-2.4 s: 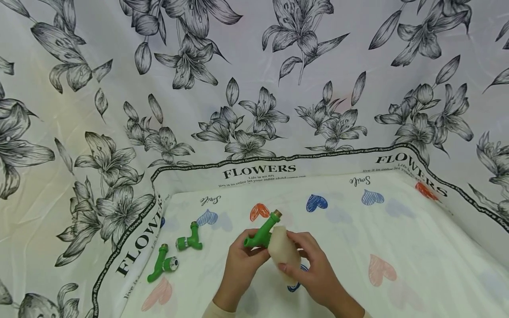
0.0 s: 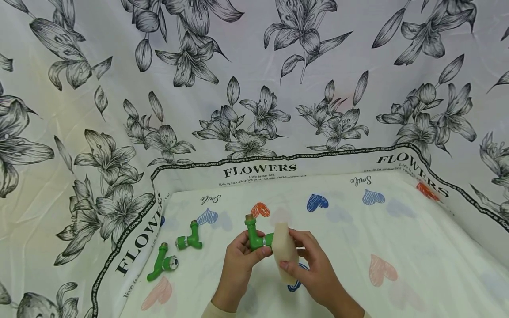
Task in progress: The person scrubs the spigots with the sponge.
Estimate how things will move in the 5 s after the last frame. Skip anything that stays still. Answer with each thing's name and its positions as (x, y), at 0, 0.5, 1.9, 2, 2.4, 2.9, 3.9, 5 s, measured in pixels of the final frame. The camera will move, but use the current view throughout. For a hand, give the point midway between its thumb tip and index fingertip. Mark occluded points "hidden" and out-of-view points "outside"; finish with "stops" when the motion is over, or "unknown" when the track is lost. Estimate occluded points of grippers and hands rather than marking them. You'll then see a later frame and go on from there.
green spigot: (256, 238) (261, 242) (260, 241) (260, 241) (257, 241) (240, 242) (186, 271) (184, 271)
beige sponge: (284, 250) (291, 248) (289, 249) (290, 247) (287, 250) (278, 255) (290, 243) (277, 282)
left hand: (262, 242) (266, 245) (265, 243) (265, 245) (263, 244) (237, 242) (177, 269) (210, 272)
right hand: (277, 245) (283, 241) (282, 243) (283, 240) (279, 242) (272, 250) (284, 239) (277, 287)

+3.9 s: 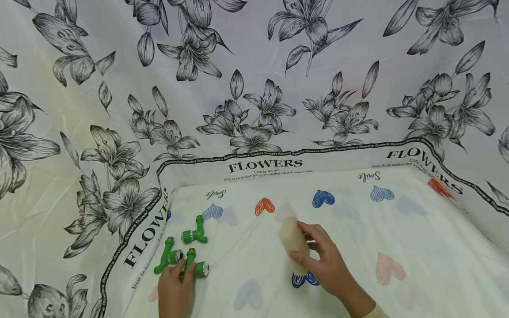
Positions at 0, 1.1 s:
beige sponge: (294, 241) (282, 278)
left hand: (182, 264) (214, 267)
right hand: (288, 237) (281, 283)

